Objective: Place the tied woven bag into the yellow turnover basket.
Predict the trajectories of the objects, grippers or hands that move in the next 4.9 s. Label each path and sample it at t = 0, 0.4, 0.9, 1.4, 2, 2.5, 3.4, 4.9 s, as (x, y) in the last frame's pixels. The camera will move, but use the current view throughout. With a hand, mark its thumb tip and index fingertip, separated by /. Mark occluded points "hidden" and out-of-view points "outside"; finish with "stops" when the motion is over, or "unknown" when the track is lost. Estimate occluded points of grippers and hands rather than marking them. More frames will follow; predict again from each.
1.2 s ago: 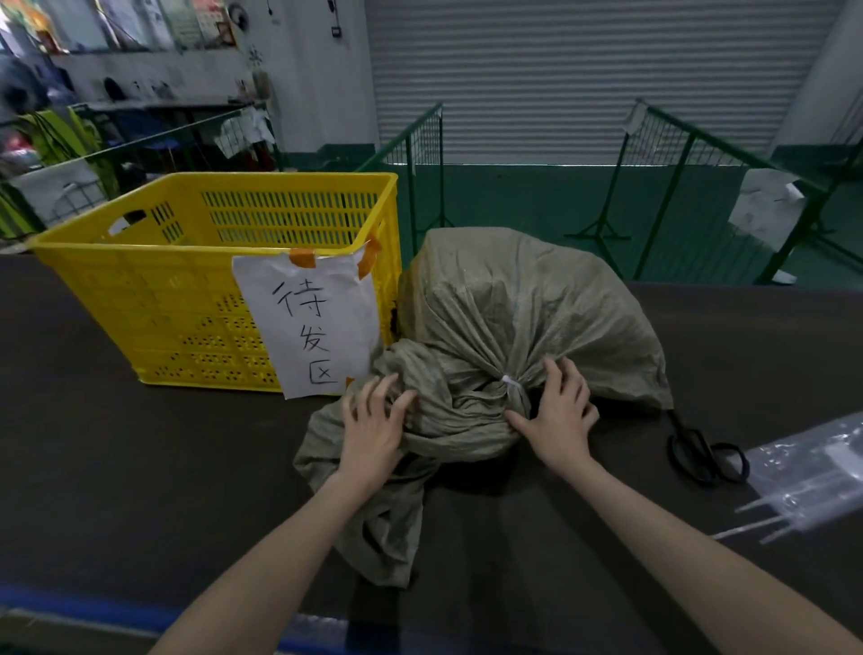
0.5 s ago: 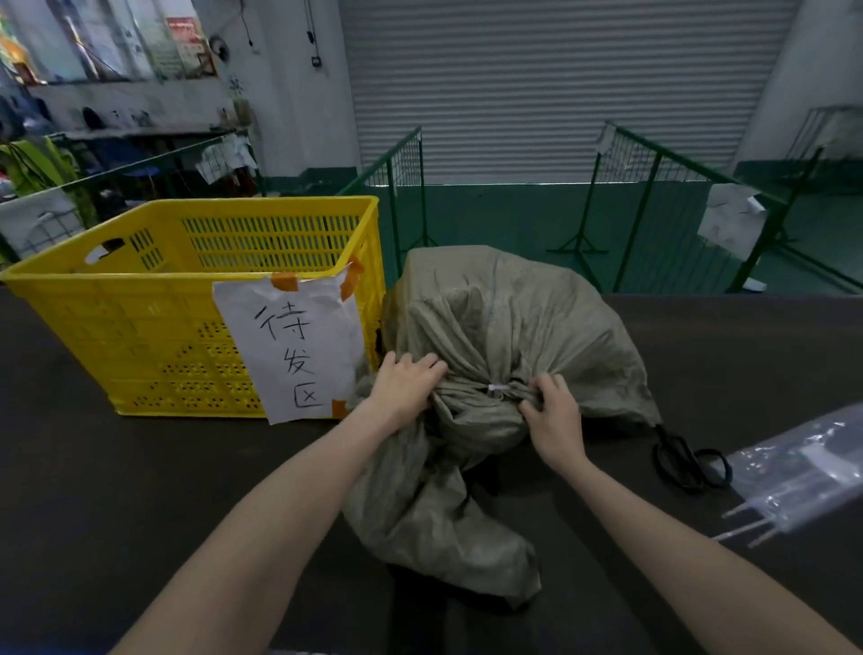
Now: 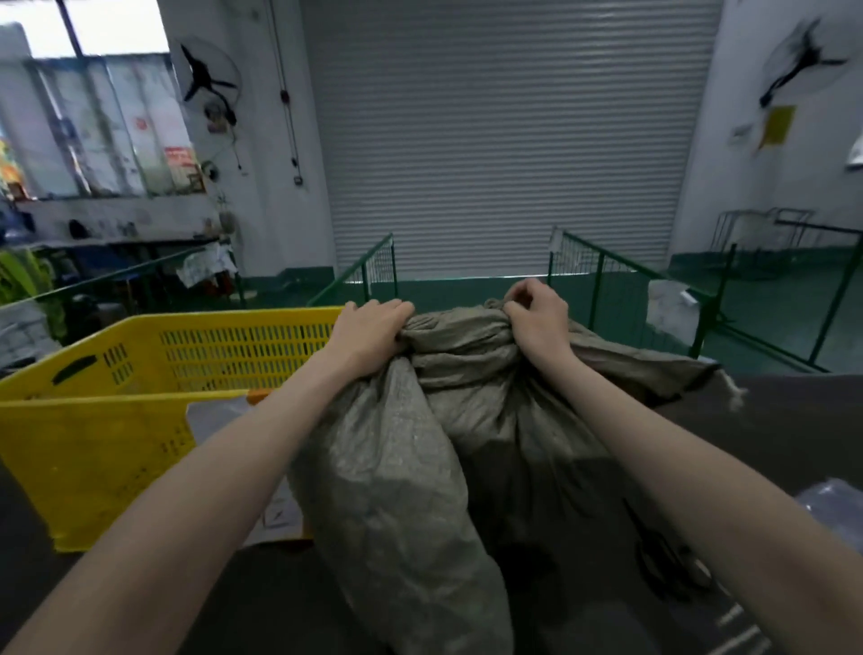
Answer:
tied gray-green woven bag: (465, 425) (474, 474) (470, 479) (480, 487) (487, 275) (275, 212) (137, 344) (135, 363)
left hand: (407, 338)/(405, 318) (408, 375)/(416, 338) (447, 409)/(423, 388) (439, 386)/(433, 376) (431, 137)/(436, 133) (181, 33)/(186, 26) (69, 279)/(75, 271) (120, 287)/(126, 293)
right hand: (510, 305)/(506, 300) (504, 366)/(500, 366) (491, 421)/(502, 378) (499, 442)/(494, 410) (565, 212)/(555, 210) (357, 135)/(352, 134) (204, 291)/(210, 290) (130, 348)/(153, 329)

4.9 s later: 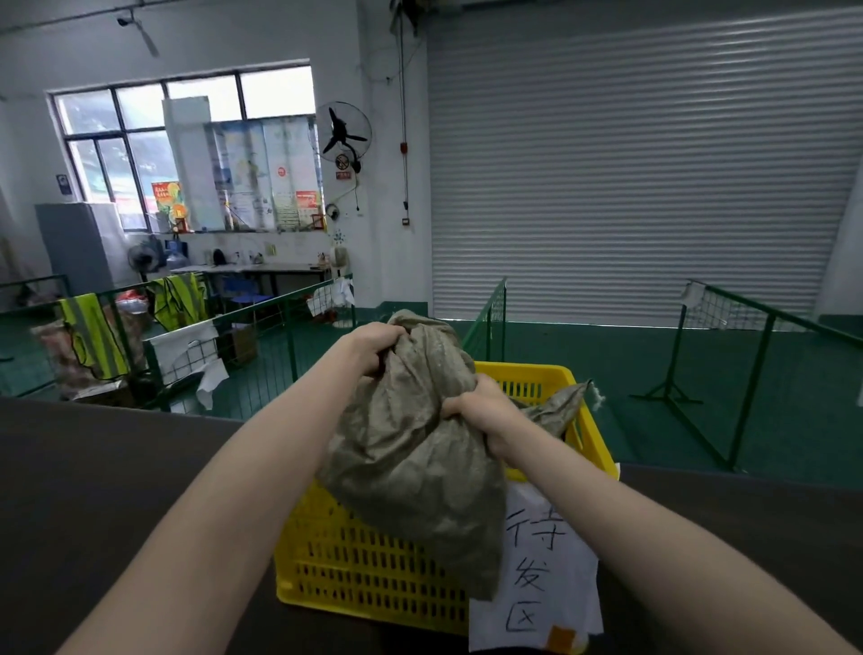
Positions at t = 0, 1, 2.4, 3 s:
tied gray-green woven bag: (425, 425) (488, 413) (454, 425) (455, 428)
left hand: (405, 340)/(414, 347) (463, 410)/(428, 355) (468, 456)/(462, 444) (460, 451)/(479, 404)
right hand: (438, 412)/(445, 390) (509, 398)/(501, 378) (550, 467)/(549, 474) (559, 462)/(567, 458)

